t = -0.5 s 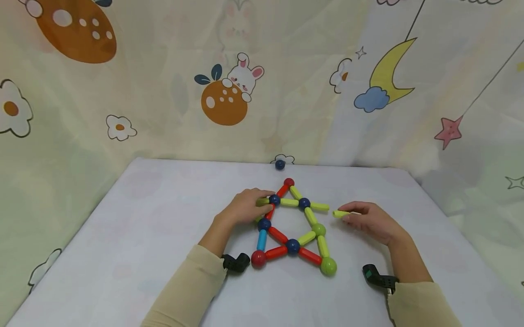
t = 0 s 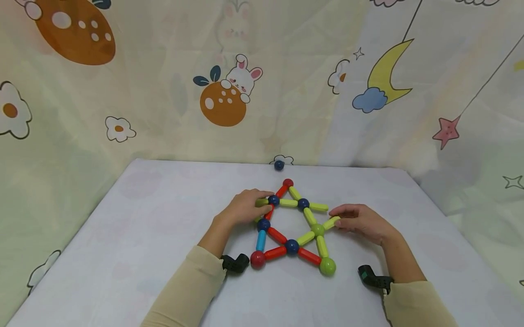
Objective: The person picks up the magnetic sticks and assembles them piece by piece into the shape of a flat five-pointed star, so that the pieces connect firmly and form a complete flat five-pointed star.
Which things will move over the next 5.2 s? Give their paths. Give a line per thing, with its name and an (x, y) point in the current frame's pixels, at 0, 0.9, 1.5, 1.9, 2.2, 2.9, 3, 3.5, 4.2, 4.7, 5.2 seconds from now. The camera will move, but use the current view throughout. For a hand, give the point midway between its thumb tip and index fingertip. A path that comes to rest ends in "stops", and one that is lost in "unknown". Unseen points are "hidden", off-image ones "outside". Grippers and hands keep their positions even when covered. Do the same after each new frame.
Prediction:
dark blue magnetic ball: (279, 165) (279, 165) (279, 165) (279, 165) (279, 167) (292, 158) (296, 158) (319, 178) (337, 206) (335, 209) (335, 210)
right hand: (335, 221) (329, 177) (295, 157) (280, 164) (279, 168) (291, 157) (295, 157) (319, 177) (337, 205) (334, 209) (336, 214)

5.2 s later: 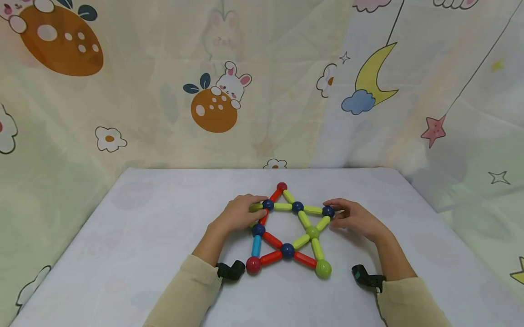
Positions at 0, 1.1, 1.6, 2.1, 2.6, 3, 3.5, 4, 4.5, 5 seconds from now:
left hand: (268, 207) (267, 207) (267, 206) (267, 207) (266, 206) (265, 203) (265, 202) (265, 203) (255, 212) unknown
right hand: (329, 215) (327, 212) (324, 208) (324, 208) (324, 209) (324, 207) (322, 226) (314, 237) (314, 240) unknown

